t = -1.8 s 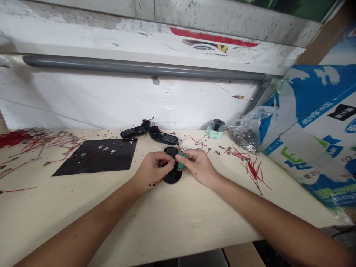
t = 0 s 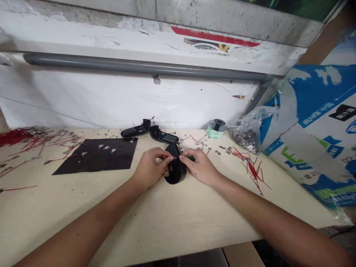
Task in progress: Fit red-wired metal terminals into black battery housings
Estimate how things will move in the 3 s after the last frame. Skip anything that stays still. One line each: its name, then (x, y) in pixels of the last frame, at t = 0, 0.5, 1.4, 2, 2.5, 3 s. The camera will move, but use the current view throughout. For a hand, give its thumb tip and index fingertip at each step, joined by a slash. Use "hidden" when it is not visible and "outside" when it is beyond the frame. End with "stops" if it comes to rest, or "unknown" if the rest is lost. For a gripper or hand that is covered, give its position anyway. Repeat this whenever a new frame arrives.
black battery housing with wires: (175, 165) (175, 166) (177, 157) (168, 158) (171, 162) (171, 163)
small green-handled tool: (189, 158) (189, 159) (187, 156) (186, 154) (181, 161) (181, 162)
right hand: (179, 155)/(180, 162) (179, 156)/(180, 162) (182, 150)/(182, 158) (182, 151)/(182, 148) (176, 155)/(178, 154) (175, 156)/(180, 157)

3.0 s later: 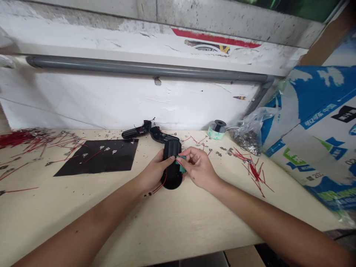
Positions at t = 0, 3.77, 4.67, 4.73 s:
black battery housing with wires: (162, 136) (160, 158) (164, 172) (164, 172)
left hand: (179, 156)/(179, 150) (154, 143)/(154, 140) (152, 157)/(159, 141) (154, 159)/(162, 148)
right hand: (176, 158)/(181, 159) outside (175, 170)/(179, 171) (175, 167)/(179, 168)

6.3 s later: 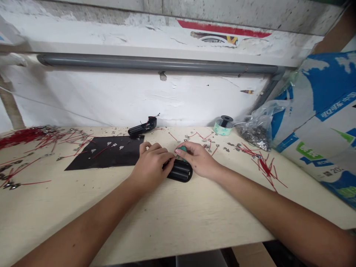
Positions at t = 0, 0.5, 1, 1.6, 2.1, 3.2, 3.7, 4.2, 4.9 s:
small green-handled tool: (182, 150) (184, 153) (184, 156) (184, 157) (186, 156) hidden hidden hidden hidden
left hand: (173, 158)/(172, 163) (174, 158)/(173, 163) (174, 159)/(173, 165) (175, 159)/(176, 163) (175, 158)/(178, 161) (168, 151)/(177, 145) (174, 158)/(178, 157) (174, 157)/(179, 157) (176, 159)/(181, 163)
right hand: (175, 150)/(177, 155) (177, 150)/(180, 157) (176, 152)/(182, 160) (175, 152)/(181, 160) (175, 151)/(180, 158) (181, 144)/(182, 150) stops

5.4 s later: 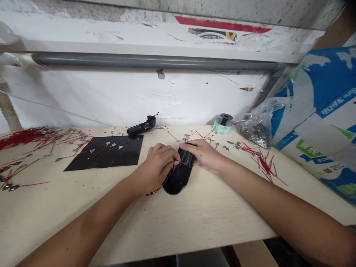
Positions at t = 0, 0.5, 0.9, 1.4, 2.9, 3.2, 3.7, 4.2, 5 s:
left hand: (174, 161)/(180, 165) (177, 160)/(181, 163) (176, 163)/(181, 165) (177, 162)/(182, 166) (181, 169)/(181, 173) (176, 167)/(180, 168) (178, 165)/(182, 171) (176, 163)/(182, 167) (180, 162)/(183, 167)
right hand: (178, 145)/(183, 152) (177, 145)/(182, 153) (177, 146)/(181, 153) (178, 147)/(180, 155) (175, 151)/(179, 158) stops

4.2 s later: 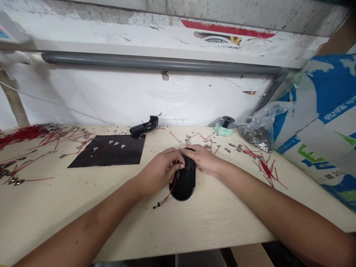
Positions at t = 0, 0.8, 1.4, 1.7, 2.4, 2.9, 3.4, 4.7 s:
black battery housing with wires: (184, 175) (185, 175) (185, 174) (184, 175) (184, 175) (186, 172) (173, 150) (179, 159)
small green-handled tool: hidden hidden hidden hidden hidden hidden (199, 147) (183, 159)
left hand: (178, 163)/(184, 168) (183, 162)/(185, 168) (179, 162)/(184, 167) (179, 165)/(184, 168) (177, 166)/(183, 173) (181, 156)/(184, 159) (171, 143)/(172, 145) (178, 153)/(178, 149)
right hand: (178, 150)/(180, 156) (178, 150)/(179, 156) (179, 149)/(181, 154) (178, 150)/(181, 155) (178, 151)/(182, 156) (181, 144)/(183, 152) (195, 141)/(196, 139) (177, 151)/(182, 151)

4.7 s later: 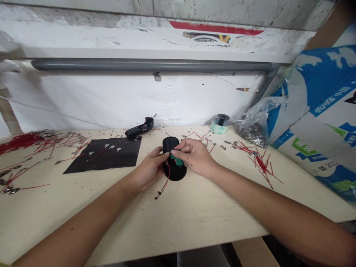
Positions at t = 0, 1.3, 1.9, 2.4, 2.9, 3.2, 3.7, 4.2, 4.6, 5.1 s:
black battery housing with wires: (174, 159) (170, 160) (167, 155) (164, 154) (163, 153) (163, 153) (169, 161) (170, 166) (169, 169) (172, 168)
small green-handled tool: (177, 159) (183, 150) (188, 144) (198, 135) (197, 139) (196, 142) (194, 147) (191, 144) (189, 142) (186, 140)
red-wired metal terminal: hidden hidden hidden hidden (193, 149) (192, 146) (186, 145) (176, 145) (167, 149) (162, 149)
left hand: (172, 153)/(173, 150) (169, 155)/(175, 148) (167, 152)/(169, 144) (166, 152)/(167, 144) (164, 147)/(156, 132) (165, 147)/(157, 132) (170, 154)/(168, 143) (172, 151)/(172, 150) (168, 146)/(170, 148) (169, 147)/(169, 150)
right hand: (171, 151)/(177, 151) (180, 140)/(184, 142) (186, 135)/(190, 137) (196, 128)/(196, 129) (197, 150)/(194, 150) (197, 145)/(196, 147) (187, 133)/(189, 139) (180, 139)/(181, 143) (176, 156)/(166, 155) (182, 143)/(181, 131)

